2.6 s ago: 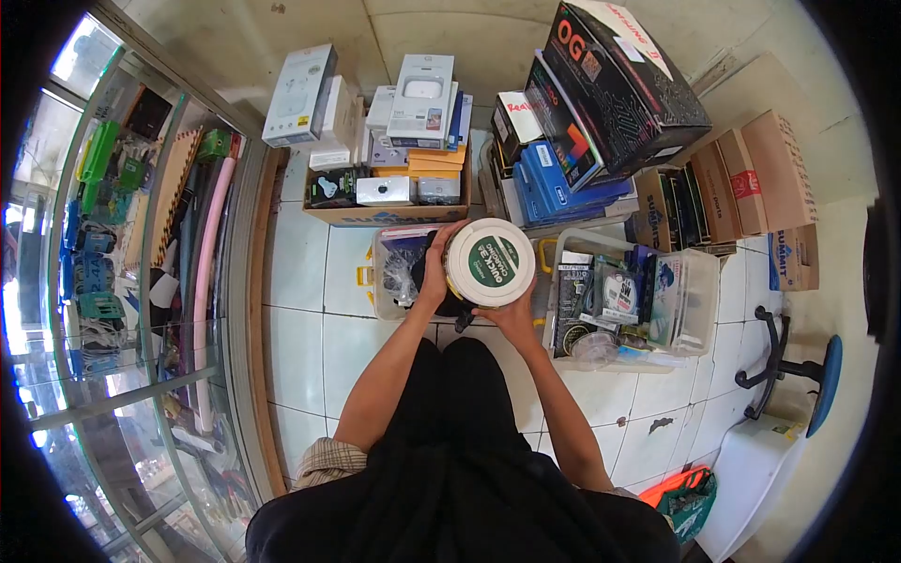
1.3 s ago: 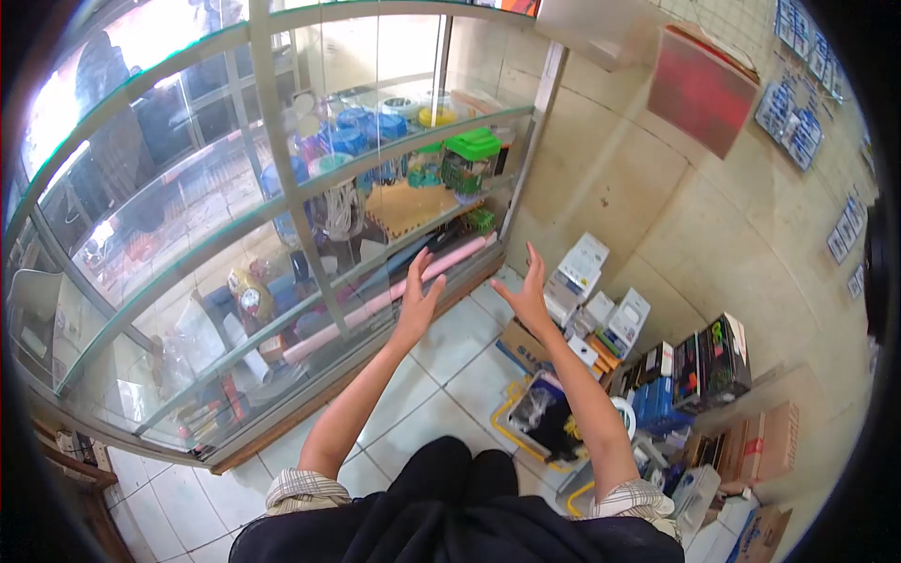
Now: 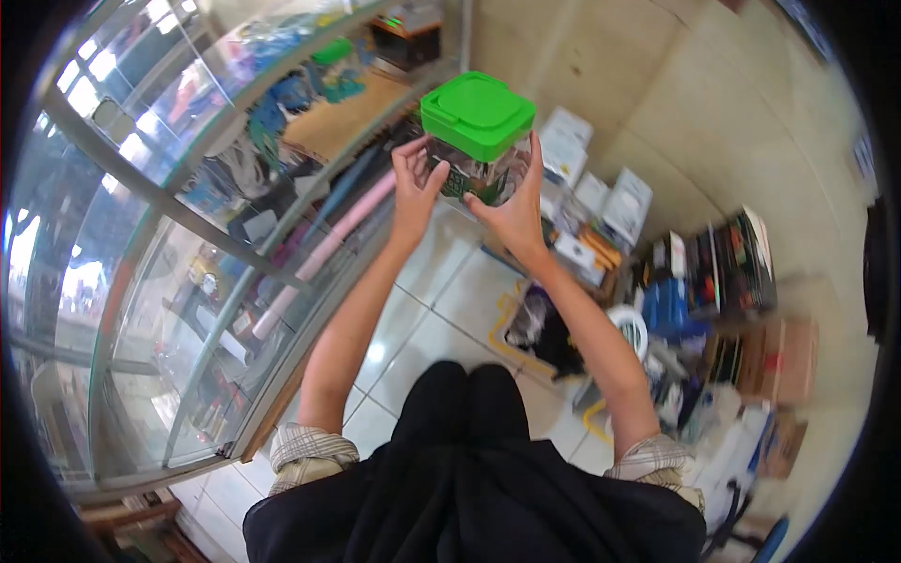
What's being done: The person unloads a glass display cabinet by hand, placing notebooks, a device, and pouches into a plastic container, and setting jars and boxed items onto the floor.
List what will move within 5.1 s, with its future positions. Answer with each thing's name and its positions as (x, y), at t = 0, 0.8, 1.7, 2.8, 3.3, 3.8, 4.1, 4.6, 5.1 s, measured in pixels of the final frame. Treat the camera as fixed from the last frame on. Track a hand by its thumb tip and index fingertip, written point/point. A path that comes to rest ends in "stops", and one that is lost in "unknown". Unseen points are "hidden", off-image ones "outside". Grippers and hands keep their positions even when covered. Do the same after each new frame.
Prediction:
clear container with square green lid: (477, 138) (580, 313) (558, 314) (550, 325) (556, 319) stops
small jar with round green lid: (336, 70) (336, 70) (336, 70) (336, 70) (336, 70) (339, 68) (347, 74) (467, 188) (623, 298)
left hand: (446, 164)/(423, 139) (560, 348)/(564, 272) (542, 337)/(558, 281) (466, 318)/(435, 261) (361, 170)/(313, 143) (345, 87)/(314, 84) (342, 99)/(318, 86) (443, 220)/(425, 184) (596, 319)/(595, 277)
right hand: (472, 194)/(544, 135) (570, 352)/(623, 286) (564, 348)/(593, 291) (531, 322)/(551, 284) (386, 164)/(401, 124) (340, 83)/(367, 51) (350, 88)/(371, 59) (468, 216)/(503, 180) (608, 322)/(646, 298)

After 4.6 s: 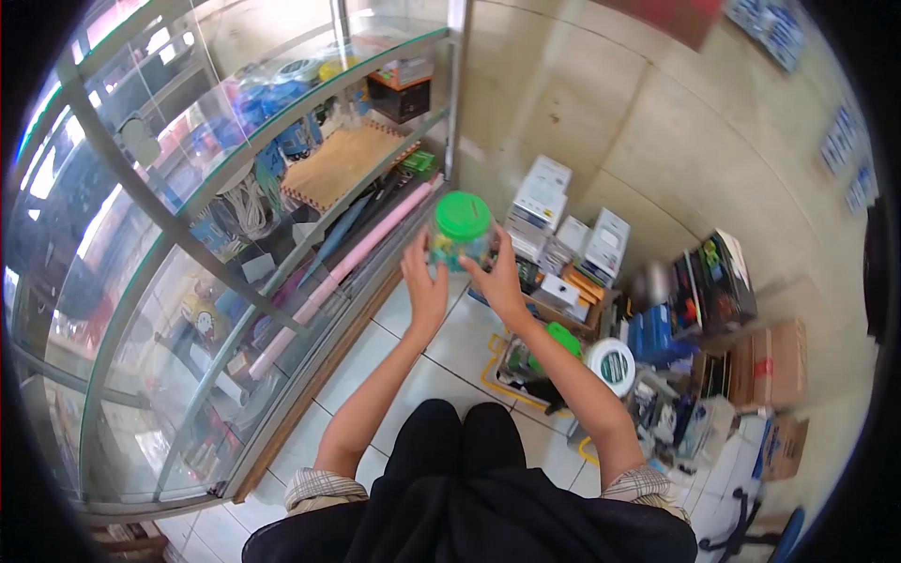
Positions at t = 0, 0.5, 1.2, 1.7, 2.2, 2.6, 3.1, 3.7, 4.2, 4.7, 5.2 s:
small jar with round green lid: (460, 234) (608, 326) (629, 216) stops
clear jar with yellow lid: (342, 79) (342, 79) (342, 79) (342, 79) (342, 79) (342, 79) (342, 79) (354, 98) (388, 119) (472, 168) (546, 210)
left hand: (439, 264)/(421, 230) (584, 347)/(581, 308) (615, 230)/(609, 202) (619, 239)/(602, 206) (460, 272)/(425, 243) (366, 190)/(334, 170) (337, 107)/(319, 107) (337, 107)/(323, 110) (373, 139)/(362, 134) (445, 192)/(432, 170) (518, 237)/(506, 209)
right hand: (461, 260)/(492, 226) (597, 349)/(630, 324) (623, 229)/(644, 222) (621, 240)/(652, 230) (509, 257)/(545, 227) (392, 185)/(424, 150) (349, 110)/(376, 88) (343, 118)/(374, 90) (382, 150)/(419, 120) (460, 205)/(505, 172) (529, 244)/(572, 214)

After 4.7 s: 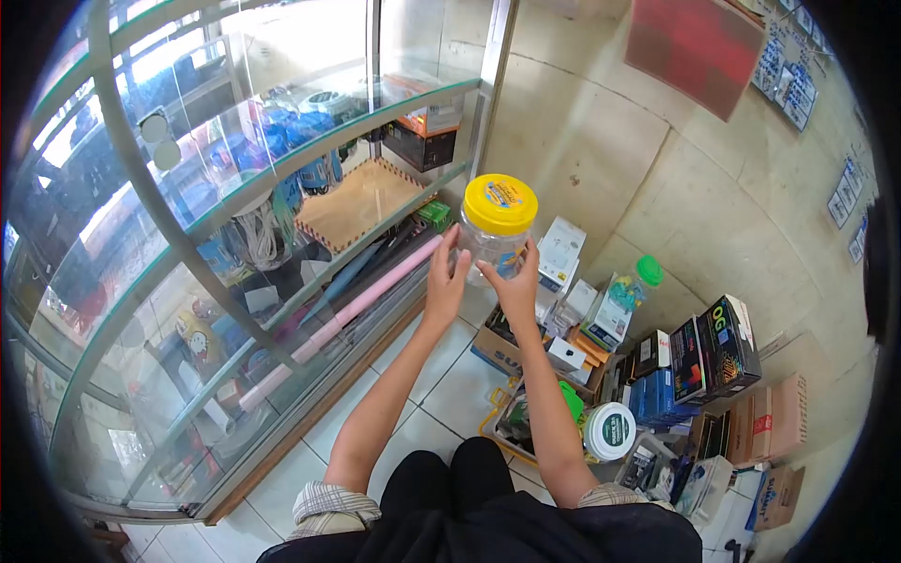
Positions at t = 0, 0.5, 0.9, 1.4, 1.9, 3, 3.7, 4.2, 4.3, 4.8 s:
clear jar with yellow lid: (496, 227) (571, 281) (633, 340) (646, 413) stops
cable jar with blue Fast Charging lid: (315, 158) (315, 158) (315, 158) (315, 158) (315, 158) (315, 158) (326, 151) (375, 174) (394, 183) (461, 285)
left hand: (467, 250)/(454, 225) (535, 300)/(525, 271) (593, 358)/(588, 323) (616, 427)/(623, 390) (603, 432)/(615, 388) (341, 196)/(312, 193) (325, 163)/(308, 178) (338, 182)/(349, 189) (352, 195)/(366, 201) (393, 273)/(431, 277)
right hand: (479, 264)/(527, 233) (545, 308)/(589, 279) (606, 369)/(662, 339) (620, 436)/(665, 417) (632, 450)/(680, 436) (355, 182)/(370, 167) (357, 138)/(336, 142) (415, 163)/(401, 171) (435, 180)/(424, 186) (511, 306)/(509, 274)

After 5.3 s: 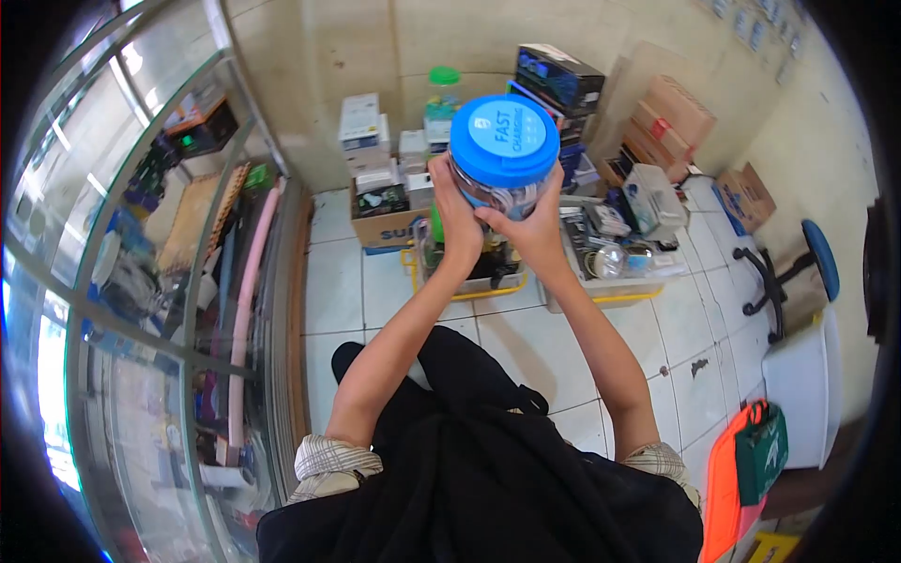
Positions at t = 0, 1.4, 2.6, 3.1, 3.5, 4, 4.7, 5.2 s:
cable jar with blue Fast Charging lid: (503, 159) (556, 256) (637, 179) (623, 191) (624, 196) (631, 198) stops
left hand: (439, 165)/(460, 157) (521, 247)/(534, 239) (616, 172)/(615, 160) (599, 187)/(598, 174) (599, 186)/(600, 176) (611, 182)/(614, 174) (616, 182)/(620, 172) (619, 179)/(615, 163)
right hand: (474, 217)/(540, 146) (534, 284)/(579, 251) (628, 192)/(657, 177) (614, 200)/(652, 186) (611, 205)/(656, 192) (617, 204)/(668, 196) (625, 206)/(670, 193) (627, 207)/(671, 193)

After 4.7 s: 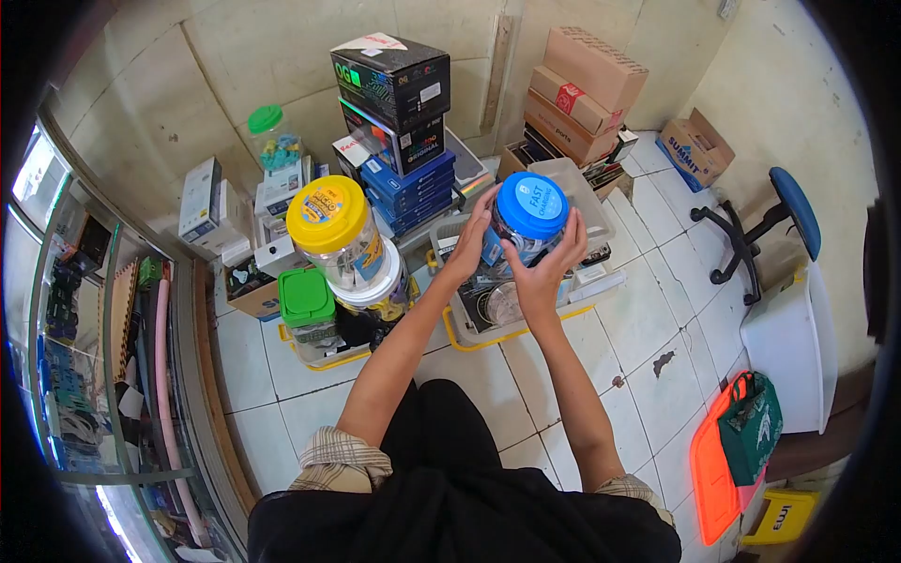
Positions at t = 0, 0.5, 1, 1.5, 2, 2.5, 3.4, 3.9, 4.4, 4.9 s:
orange and white product box: (68, 233) (68, 233) (68, 233) (68, 233) (68, 233) (68, 233) (73, 230) (78, 247) (93, 275) (114, 308)
left hand: (488, 209)/(499, 187) (484, 212)/(485, 179) (282, 377)/(284, 366) (194, 444)/(193, 437) (116, 384)/(107, 377) (62, 259)/(54, 259) (54, 255)/(56, 249) (61, 272)/(60, 265) (80, 312)/(74, 294) (100, 342)/(97, 311)
right hand: (504, 244)/(574, 211) (503, 250)/(571, 218) (348, 385)/(339, 380) (220, 397)/(217, 396) (119, 334)/(114, 332) (69, 252)/(72, 208) (71, 263)/(72, 224) (87, 289)/(83, 253) (113, 332)/(103, 293) (120, 344)/(120, 309)

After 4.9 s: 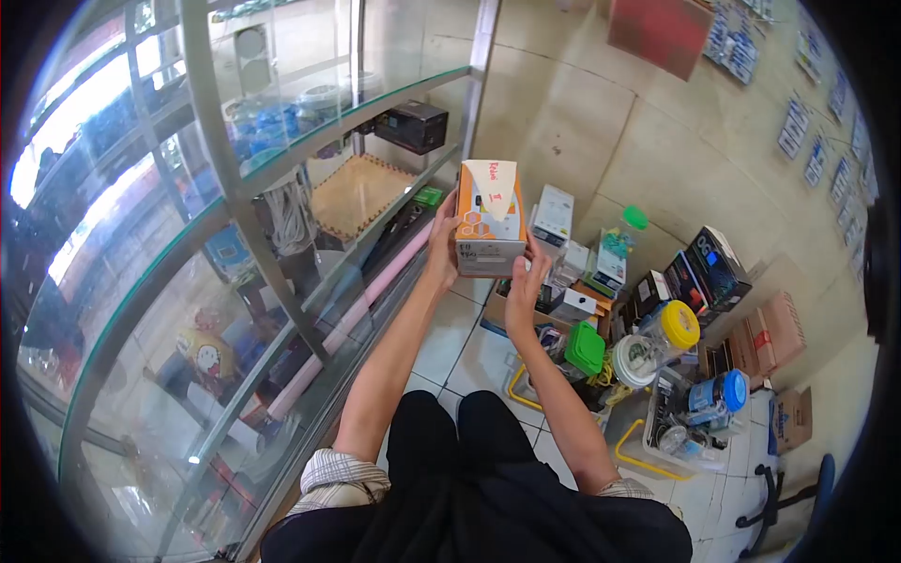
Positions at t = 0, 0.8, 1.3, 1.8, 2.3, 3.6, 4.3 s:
orange and white product box: (490, 217) (534, 295) (541, 313) (557, 327) (606, 389) (783, 271) (743, 243)
left hand: (458, 218)/(458, 193) (530, 301)/(517, 274) (536, 322)/(524, 290) (537, 331)/(539, 293) (594, 392)/(594, 356) (795, 249)/(774, 223) (751, 223)/(739, 214)
right hand: (517, 256)/(528, 234) (545, 327)/(567, 302) (570, 324)/(573, 308) (583, 343)/(590, 327) (632, 408)/(636, 390) (817, 271)/(799, 261) (778, 236)/(756, 234)

